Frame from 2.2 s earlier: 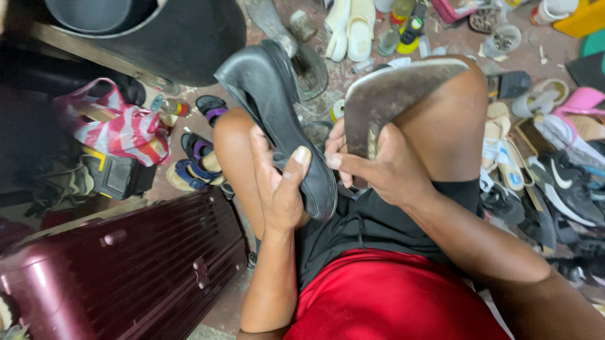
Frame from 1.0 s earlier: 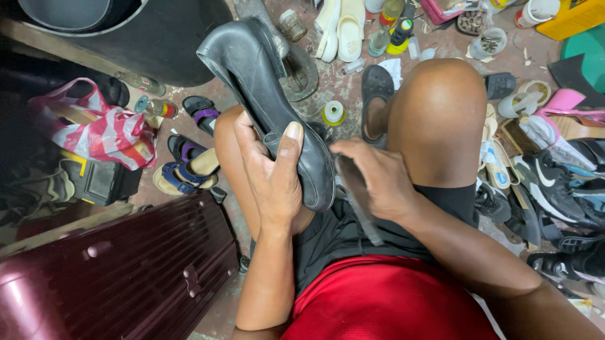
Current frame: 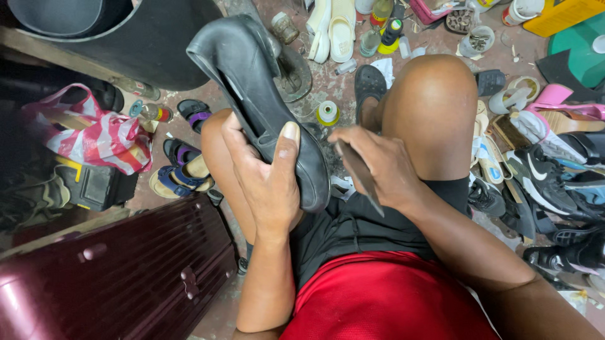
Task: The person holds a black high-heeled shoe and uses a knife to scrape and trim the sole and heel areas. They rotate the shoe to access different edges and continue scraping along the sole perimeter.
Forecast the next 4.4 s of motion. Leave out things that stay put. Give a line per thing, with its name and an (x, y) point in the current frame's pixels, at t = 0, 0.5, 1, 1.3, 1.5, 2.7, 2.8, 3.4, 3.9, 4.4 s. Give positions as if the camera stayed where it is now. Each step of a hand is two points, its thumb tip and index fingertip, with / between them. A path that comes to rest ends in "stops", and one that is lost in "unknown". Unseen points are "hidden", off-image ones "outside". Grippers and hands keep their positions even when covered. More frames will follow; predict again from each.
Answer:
black leather heeled shoe: (265, 106) (264, 111) (265, 115) (265, 116) (266, 116) (280, 126) (284, 128) (279, 129) (284, 133) (279, 137)
broad curved cobbler's knife: (357, 173) (344, 185) (338, 173) (334, 166) (336, 175) (342, 176) (343, 168) (344, 184) (344, 176) (341, 204)
left hand: (293, 131)/(258, 107) (292, 138)/(257, 110) (290, 137)/(257, 112) (289, 136)/(259, 113) (288, 136)/(261, 113) (298, 142)/(279, 124) (301, 144)/(281, 123) (296, 144)/(278, 122) (304, 150)/(283, 125) (289, 157)/(285, 122)
right hand: (343, 158)/(335, 135) (337, 173)/(325, 143) (329, 167)/(324, 140) (328, 163)/(325, 136) (330, 167)/(325, 140) (334, 166)/(330, 139) (336, 164)/(332, 138) (333, 174)/(327, 145) (334, 167)/(331, 141) (334, 183)/(330, 156)

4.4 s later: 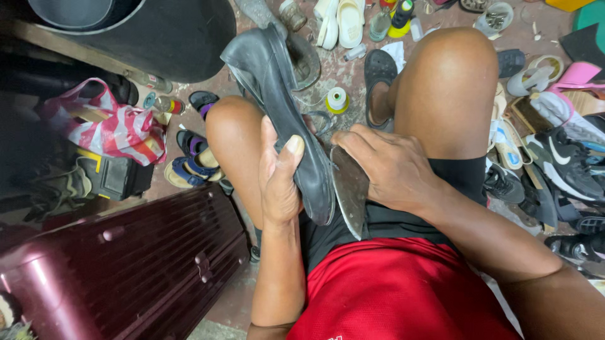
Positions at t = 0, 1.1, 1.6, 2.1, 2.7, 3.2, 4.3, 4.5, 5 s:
black leather heeled shoe: (286, 120) (294, 117) (298, 119) (298, 118) (307, 124) (309, 126) (309, 111) (322, 109) (346, 109)
broad curved cobbler's knife: (349, 187) (359, 176) (356, 162) (358, 175) (359, 169) (396, 140) (390, 136) (374, 126) (376, 132)
left hand: (297, 139)/(292, 106) (315, 141)/(294, 109) (319, 141)/(298, 110) (318, 140)/(299, 109) (316, 141)/(308, 114) (307, 148)/(323, 112) (309, 131)/(326, 91) (325, 130)/(332, 90) (352, 128)/(348, 100)
right hand: (342, 166)/(338, 139) (348, 159)/(344, 135) (353, 152)/(348, 126) (347, 157)/(344, 133) (347, 156)/(343, 130) (364, 144)/(358, 134) (383, 106)/(371, 119) (371, 111)/(389, 111) (373, 119)/(402, 118)

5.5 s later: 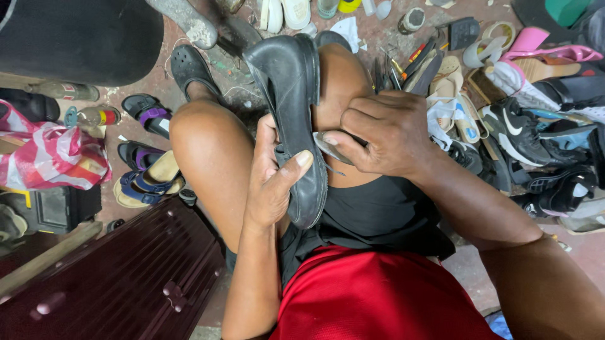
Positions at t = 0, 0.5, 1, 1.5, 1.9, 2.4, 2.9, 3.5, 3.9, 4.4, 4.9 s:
black leather heeled shoe: (296, 128) (300, 128) (303, 128) (301, 125) (302, 122) (304, 123) (304, 123) (316, 124) (320, 114) (318, 116) (310, 130)
broad curved cobbler's knife: (331, 149) (333, 150) (337, 154) (339, 157) (339, 155) (344, 159) (342, 164) (356, 168) (359, 160) (367, 161) (340, 164)
left hand: (306, 157)/(297, 118) (311, 155)/(303, 118) (311, 153)/(305, 114) (309, 149)/(304, 112) (308, 146)/(304, 109) (310, 147)/(309, 112) (310, 149)/(309, 111) (318, 151)/(322, 109) (316, 134)/(320, 106) (321, 139)/(321, 101) (310, 157)/(315, 107)
right hand: (326, 138)/(356, 131) (328, 141)/(364, 135) (334, 145)/(366, 136) (333, 153)/(363, 138) (335, 145)/(366, 138) (337, 150)/(364, 140) (336, 150)/(359, 145) (344, 155)/(371, 144) (348, 138)/(373, 146) (362, 139)/(380, 157) (340, 150)/(363, 153)

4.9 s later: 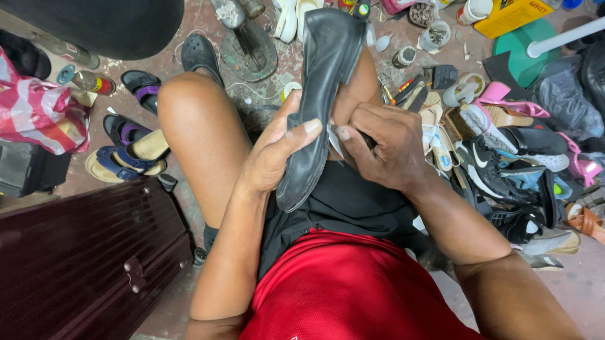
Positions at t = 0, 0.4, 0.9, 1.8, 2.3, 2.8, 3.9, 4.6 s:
black leather heeled shoe: (317, 105) (312, 113) (283, 84) (264, 64) (261, 65) (263, 69) (277, 79) (279, 79)
broad curved cobbler's knife: (338, 143) (331, 152) (399, 101) (379, 127) (340, 154) (329, 144) (329, 135) (334, 143)
left hand: (315, 126)/(323, 89) (306, 130)/(323, 101) (301, 107)/(286, 76) (300, 101)/(269, 62) (298, 103)/(262, 63) (300, 109)/(268, 62) (297, 104)/(284, 70) (301, 108)/(283, 69)
right hand: (341, 129)/(361, 135) (333, 143)/(352, 139) (399, 70)/(389, 91) (363, 123)/(371, 110) (329, 134)/(333, 101) (328, 115)/(318, 88) (325, 113)/(319, 83) (330, 126)/(323, 92)

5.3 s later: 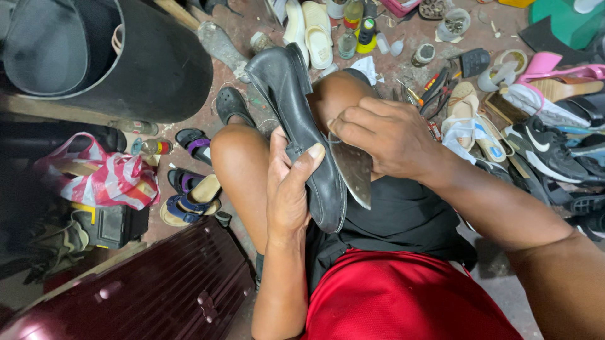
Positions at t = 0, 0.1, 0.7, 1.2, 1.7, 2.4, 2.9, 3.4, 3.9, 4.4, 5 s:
black leather heeled shoe: (300, 133) (301, 132) (300, 131) (291, 131) (279, 109) (288, 102) (300, 101) (291, 112) (294, 112) stops
broad curved cobbler's knife: (353, 170) (353, 164) (386, 113) (405, 100) (381, 121) (411, 104) (377, 126) (344, 134) (336, 137) (338, 144) (343, 151)
left hand: (318, 148)/(305, 119) (320, 150)/(304, 119) (318, 154)/(302, 121) (309, 145)/(294, 120) (309, 131)/(271, 109) (310, 118)/(284, 98) (327, 125)/(276, 86) (314, 136)/(262, 95) (315, 139)/(268, 89) (314, 140)/(269, 92) (316, 140)/(273, 91)
right hand: (345, 157)/(336, 128) (345, 152)/(338, 126) (345, 139)/(335, 133) (373, 112)/(359, 107) (345, 155)/(343, 144) (388, 110)/(389, 104) (375, 105)/(358, 110) (340, 120)/(352, 120) (332, 125)/(347, 125) (333, 134)/(355, 134) (339, 144)/(361, 137)

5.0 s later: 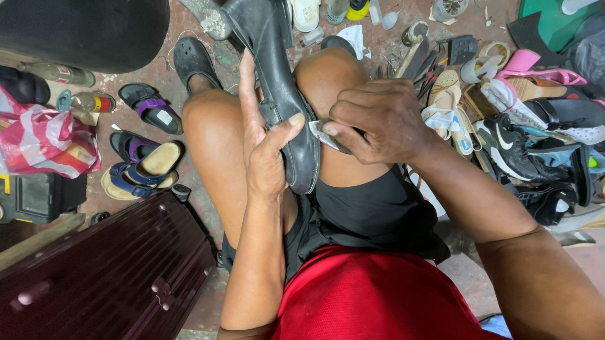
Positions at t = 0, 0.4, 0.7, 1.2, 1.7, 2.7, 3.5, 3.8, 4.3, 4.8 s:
black leather heeled shoe: (279, 85) (279, 84) (281, 82) (282, 85) (283, 84) (281, 85) (259, 78) (258, 80) (247, 91) (194, 101)
broad curved cobbler's knife: (327, 137) (330, 145) (327, 135) (333, 143) (337, 149) (377, 137) (417, 80) (403, 85) (367, 106) (345, 114)
left hand: (298, 121)/(247, 51) (298, 121)/(247, 51) (301, 120)/(249, 50) (302, 121)/(250, 51) (302, 119)/(251, 51) (299, 118)/(245, 52) (311, 108)/(210, 69) (314, 111)/(208, 73) (307, 119)/(196, 88) (237, 133)/(141, 97)
right hand: (323, 129)/(349, 123) (326, 137)/(351, 128) (324, 121)/(344, 124) (329, 132)/(350, 130) (333, 138)/(354, 135) (374, 109)/(376, 120) (388, 133)/(391, 33) (374, 128)/(385, 40) (339, 141)/(349, 49) (318, 158)/(333, 59)

